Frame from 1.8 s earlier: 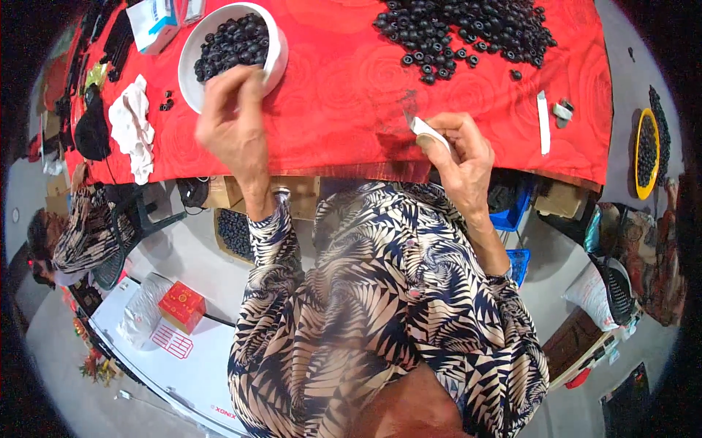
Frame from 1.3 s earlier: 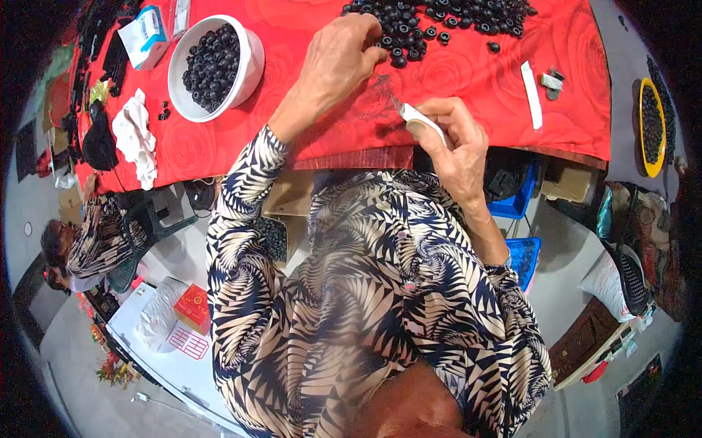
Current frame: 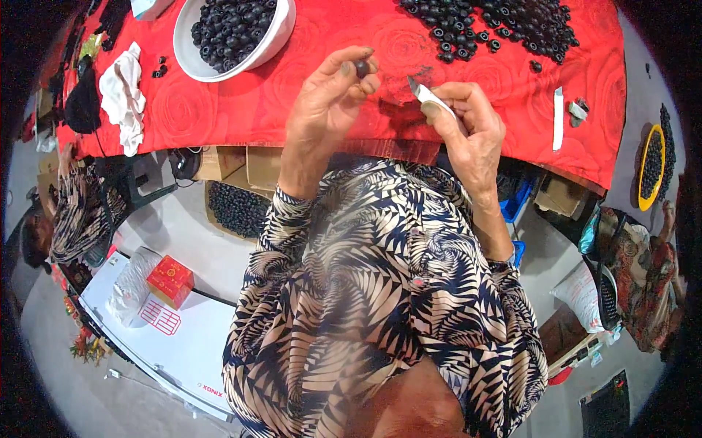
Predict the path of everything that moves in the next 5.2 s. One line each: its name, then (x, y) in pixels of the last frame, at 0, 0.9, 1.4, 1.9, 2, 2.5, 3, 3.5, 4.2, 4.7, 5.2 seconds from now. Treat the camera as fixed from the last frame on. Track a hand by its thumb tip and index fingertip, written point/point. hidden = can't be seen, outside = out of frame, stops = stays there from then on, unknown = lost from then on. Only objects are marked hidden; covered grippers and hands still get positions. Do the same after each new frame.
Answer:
white utility knife: (432, 100) (425, 99) (423, 107) (419, 102) (419, 102) (416, 106) (411, 109) (447, 65) (437, 82) (439, 90) (433, 100)
black bead: (361, 68) (383, 81) (384, 74) (385, 77) (384, 78) (383, 82) (376, 86) (374, 87) (381, 86) (379, 88) (378, 82)
left hand: (343, 70)/(361, 50) (371, 78)/(380, 62) (372, 80)/(373, 60) (370, 82)/(374, 61) (371, 84)/(374, 63) (370, 90)/(376, 71) (363, 88)/(371, 68) (358, 94)/(371, 66) (365, 82)/(381, 73) (361, 86)/(373, 76) (366, 86)/(371, 66)
right hand: (429, 108)/(436, 97) (419, 108)/(431, 94) (412, 114)/(426, 98) (409, 110)/(424, 93) (408, 109)/(423, 93) (406, 114)/(421, 97) (401, 119)/(414, 99) (448, 77)/(459, 68) (441, 91)/(447, 84) (441, 99)/(449, 92) (429, 108)/(438, 98)

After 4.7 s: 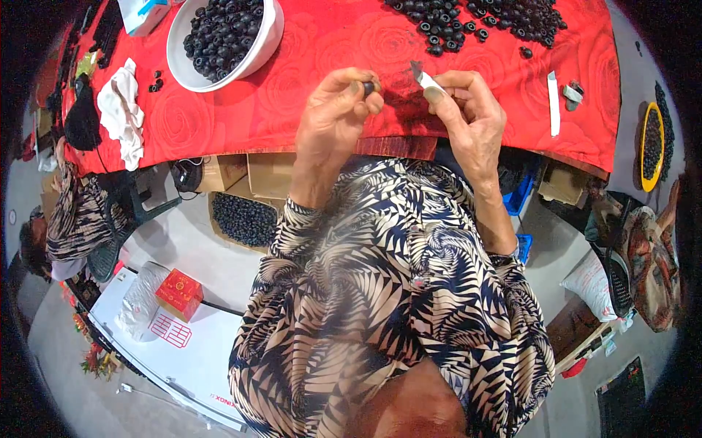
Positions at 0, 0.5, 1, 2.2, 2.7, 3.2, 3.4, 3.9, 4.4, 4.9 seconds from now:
white utility knife: (429, 84) (423, 94) (401, 106) (450, 79) (416, 104) (430, 105) (457, 98) (501, 90) (486, 90) (470, 91)
left hand: (351, 87)/(362, 76) (355, 86)/(359, 66) (355, 91)/(355, 71) (363, 94)/(372, 66) (353, 99)/(362, 86) (208, 62)/(206, 52) (218, 49)/(211, 39) (436, 46)/(438, 34) (422, 45)/(439, 32) (377, 67)/(378, 35)
right hand: (431, 93)/(439, 86) (420, 103)/(429, 92) (394, 114)/(407, 97) (449, 91)/(460, 80) (415, 114)/(424, 101) (426, 114)/(434, 101) (452, 105)/(460, 96) (500, 98)/(505, 90) unknown

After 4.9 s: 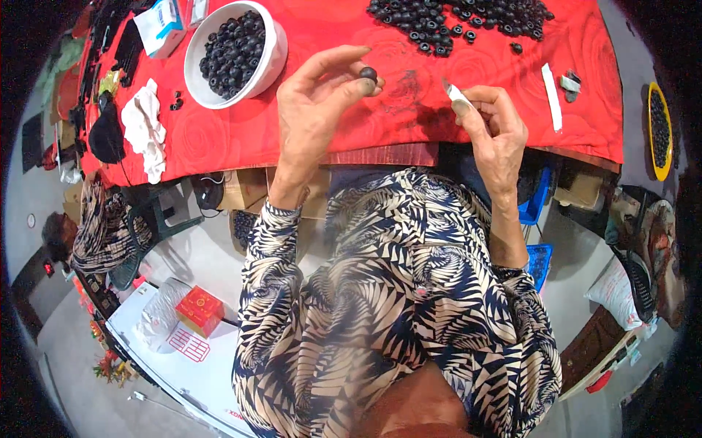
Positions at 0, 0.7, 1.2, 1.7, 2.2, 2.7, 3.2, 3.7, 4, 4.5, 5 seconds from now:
white utility knife: (458, 97) (428, 105) (420, 109) (408, 121) (405, 123) (402, 124) (412, 116) (415, 108) (412, 109) (401, 124) (401, 122)
black bead: (367, 74) (374, 93) (376, 98) (374, 99) (376, 103) (373, 105) (369, 111) (362, 102) (362, 105) (368, 107) (370, 105)
left hand: (364, 84)/(362, 54) (368, 98)/(370, 85) (370, 103)/(371, 92) (360, 106)/(363, 87) (360, 113)/(367, 92) (359, 112)/(365, 93) (352, 112)/(363, 96) (348, 105)/(355, 89) (350, 104)/(362, 92) (357, 110)/(361, 92) (359, 112)/(362, 93)
right hand: (459, 106)/(468, 97) (425, 115)/(435, 101) (415, 119)/(427, 105) (401, 130)/(413, 112) (397, 132)/(409, 114) (396, 133)/(407, 116) (404, 126)/(415, 109) (407, 118)/(420, 101) (406, 118)/(417, 103) (396, 131)/(405, 113) unknown

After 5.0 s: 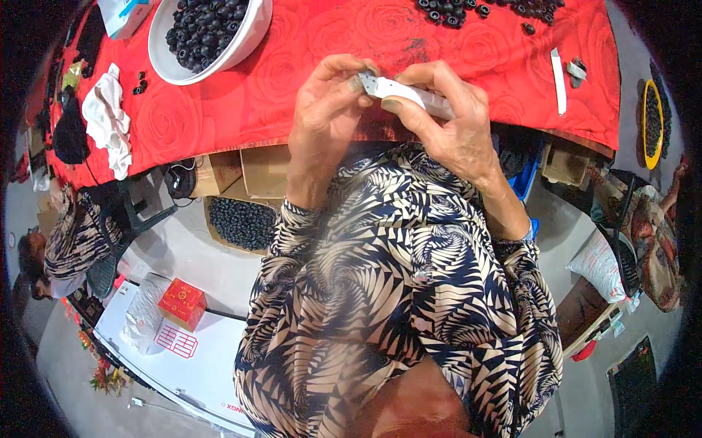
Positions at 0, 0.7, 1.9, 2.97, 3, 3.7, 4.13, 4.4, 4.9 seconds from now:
white utility knife: (402, 95) (401, 93) (473, 43) (454, 69) (454, 68) (462, 75) (475, 78) stops
black bead: (366, 74) (363, 75) (371, 101) (369, 82) (362, 78) hidden hidden hidden hidden
left hand: (353, 82)/(356, 61) (351, 82)/(356, 63) (358, 102)/(361, 85) (351, 79)/(362, 67) (345, 76)/(354, 64) (182, 10)/(172, 2) (404, 14)/outside (405, 15)/(414, 0) (395, 21)/(408, 5)

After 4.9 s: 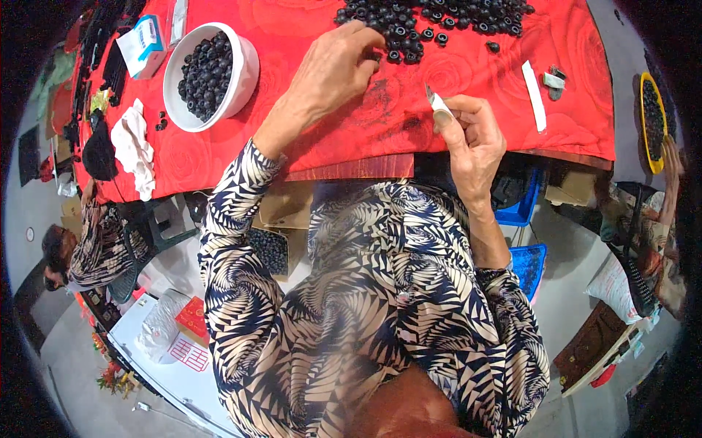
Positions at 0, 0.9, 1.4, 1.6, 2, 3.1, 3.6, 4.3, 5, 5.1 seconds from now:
white utility knife: (440, 106) (397, 114) (386, 119) (387, 119) (385, 120) (377, 130) (377, 128) (377, 132) (464, 69) (436, 81)
black bead: hidden (319, 92) (321, 100) (324, 104) (330, 110) (345, 112) (347, 111) (347, 116) (331, 133) (334, 128)
left hand: (372, 59)/(381, 42) (301, 99)/(320, 81) (299, 106)/(321, 86) (304, 107)/(324, 90) (317, 111)/(327, 98) (334, 121)/(336, 101) (333, 119)/(337, 101) (332, 116)/(340, 102) (322, 138)/(331, 126) (322, 130)/(332, 115)
right hand: (437, 115)/(445, 107) (397, 123)/(405, 112) (386, 129)/(393, 117) (386, 128)/(393, 116) (385, 129)/(392, 117) (372, 141)/(380, 122) (371, 140)/(379, 120) (371, 141)/(379, 123) (448, 81)/(463, 71) (437, 89)/(452, 76)

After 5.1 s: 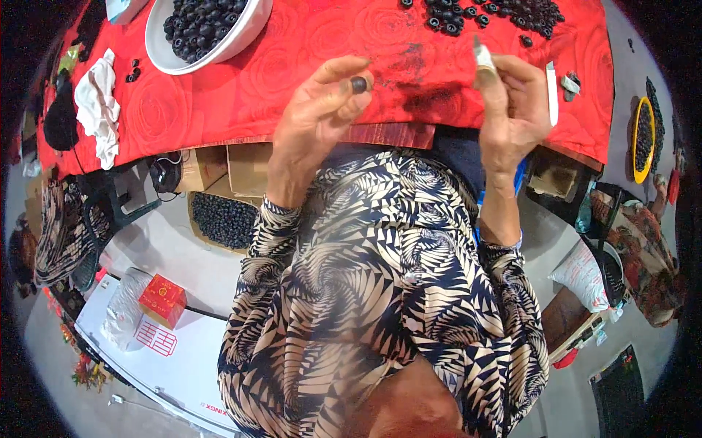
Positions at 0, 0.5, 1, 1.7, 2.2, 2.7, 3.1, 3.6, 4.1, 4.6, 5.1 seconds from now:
white utility knife: (484, 59) (455, 70) (444, 77) (439, 81) (439, 83) (440, 84) (439, 85) (432, 85) (438, 88) stops
black bead: (359, 84) (367, 75) (358, 79) (362, 74) (364, 78) (358, 72) (356, 74) (350, 67) hidden hidden hidden
left hand: (344, 84)/(357, 70) (348, 71)/(368, 62) (342, 83)/(353, 65) (363, 82)/(355, 65) (361, 83)/(357, 72) (361, 81)/(353, 59) (360, 84)/(351, 64) (348, 73)/(343, 59) (332, 72)/(339, 66) (229, 28)/(240, 22) outside
right hand: (485, 68)/(500, 59) (452, 80)/(462, 71) (441, 86)/(452, 76) (435, 90)/(447, 80) (436, 92)/(445, 81) (436, 93)/(447, 83) (434, 94)/(446, 83) (430, 94)/(441, 83) (434, 98)/(443, 86) (439, 99)/(449, 89) (439, 99)/(450, 89)

